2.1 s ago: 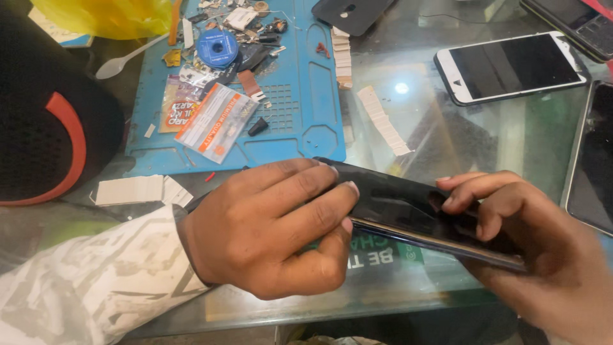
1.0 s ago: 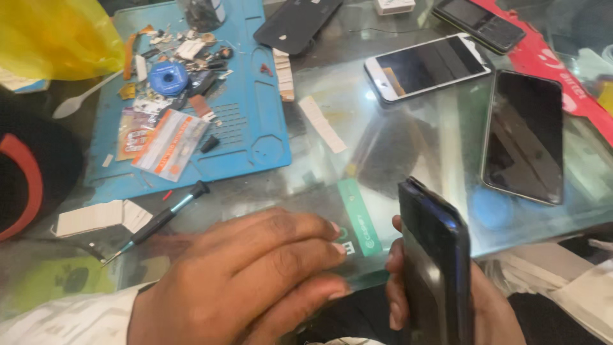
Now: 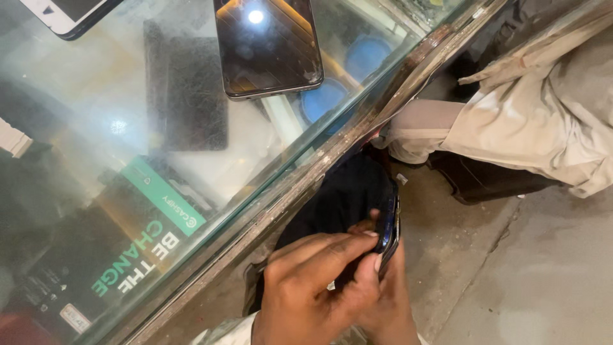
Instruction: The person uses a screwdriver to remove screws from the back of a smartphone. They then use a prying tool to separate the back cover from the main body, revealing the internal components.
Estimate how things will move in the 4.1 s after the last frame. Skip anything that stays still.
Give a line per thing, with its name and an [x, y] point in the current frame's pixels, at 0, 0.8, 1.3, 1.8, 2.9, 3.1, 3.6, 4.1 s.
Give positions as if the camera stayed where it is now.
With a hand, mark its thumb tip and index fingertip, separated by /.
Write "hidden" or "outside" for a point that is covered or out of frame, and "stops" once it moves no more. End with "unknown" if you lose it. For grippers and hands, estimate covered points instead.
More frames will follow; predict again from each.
smartphone main body with screen and battery: [391, 244] [397, 245] [387, 260] [413, 241] [444, 234] [440, 232] [438, 232] [434, 227]
dark phone back cover frame: [382, 241] [381, 238] [374, 252] [397, 233] [430, 217] [426, 215] [427, 215] [423, 212]
left hand: [375, 262]/[368, 234] [367, 258]/[366, 223] [364, 269]/[367, 228] [372, 280]/[369, 250] [363, 279]/[366, 254] [366, 280]/[368, 258] [369, 280]/[365, 258] [369, 274]/[366, 250]
right hand: [365, 254]/[375, 216] [369, 270]/[378, 229] [372, 265]/[369, 232] [388, 243]/[392, 193] [447, 221]/[430, 178] [438, 218]/[432, 177] [423, 221]/[434, 176] [415, 220]/[432, 176]

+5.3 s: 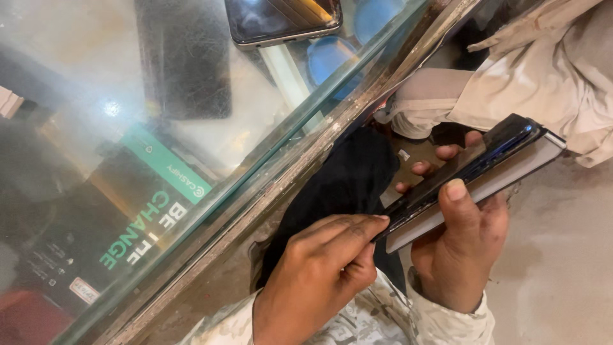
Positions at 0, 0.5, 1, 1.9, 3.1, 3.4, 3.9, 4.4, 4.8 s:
smartphone main body with screen and battery: [469, 189] [459, 190] [434, 199] [460, 204] [151, 126] [142, 108] [139, 93] [96, 121] [33, 164]
dark phone back cover frame: [456, 173] [445, 176] [415, 187] [431, 197] [56, 161] [51, 139] [48, 127] [51, 120] outside
left hand: [371, 249]/[381, 215] [369, 259]/[377, 217] [367, 257]/[376, 220] [364, 277]/[378, 238] [23, 320]/outside [48, 317]/outside [45, 321]/outside [2, 334]/outside unknown
right hand: [452, 181]/[474, 136] [459, 175]/[450, 142] [452, 166]/[402, 156] [495, 165]/[411, 146] [128, 11]/[41, 69] outside/[3, 48] outside/[18, 37] outside outside

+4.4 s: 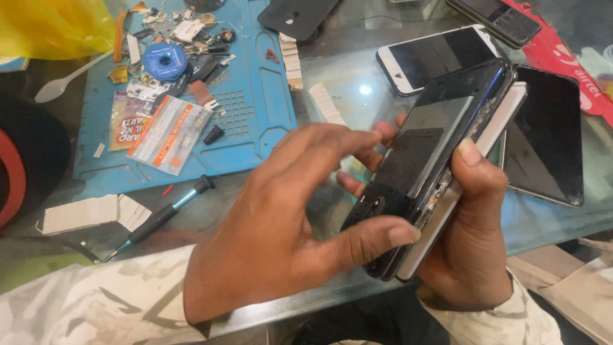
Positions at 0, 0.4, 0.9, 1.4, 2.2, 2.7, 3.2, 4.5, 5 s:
smartphone main body with screen and battery: [458, 177] [423, 180] [408, 189] [410, 184] [435, 186] [429, 200] [436, 207] [391, 190] [382, 205]
dark phone back cover frame: [429, 165] [390, 178] [373, 186] [373, 182] [427, 185] [419, 199] [425, 206] [389, 191] [392, 182]
left hand: [408, 249]/[377, 136] [444, 147]/[405, 22] [434, 121]/[409, 76] [425, 123]/[385, 79] [350, 279]/[388, 228] [333, 292]/[390, 246] [344, 280]/[380, 242] [345, 219]/[353, 206] [331, 188]/[354, 158]
right hand: [467, 132]/[403, 120] [434, 156]/[368, 126] [427, 140]/[345, 130] [423, 143]/[342, 136] [462, 154]/[379, 126] [448, 159]/[364, 140] [460, 166]/[415, 164] [417, 161]/[376, 150] [410, 161]/[367, 134]

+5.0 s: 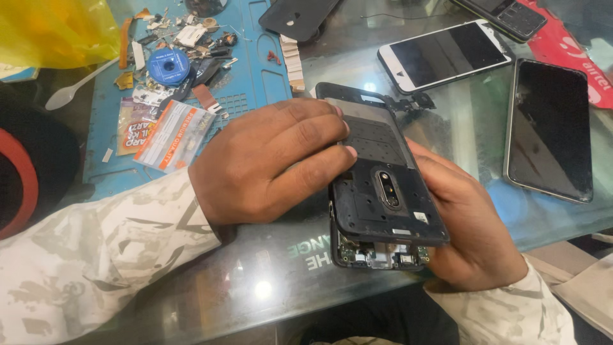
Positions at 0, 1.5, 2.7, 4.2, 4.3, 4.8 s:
smartphone main body with screen and battery: [378, 196] [386, 203] [474, 179] [389, 213] [391, 212] [384, 205]
dark phone back cover frame: [381, 165] [272, 73] [263, 113] stops
left hand: [329, 174]/[348, 145] [238, 29]/[252, 14] [290, 187]/[283, 164] [330, 250]/[347, 140] [328, 250]/[346, 147] [324, 243]/[345, 168]
right hand: [403, 154]/[364, 132] [385, 166]/[367, 147] [486, 137]/[468, 115] [377, 191]/[360, 173] [381, 193]/[367, 176] [467, 272]/[493, 182]

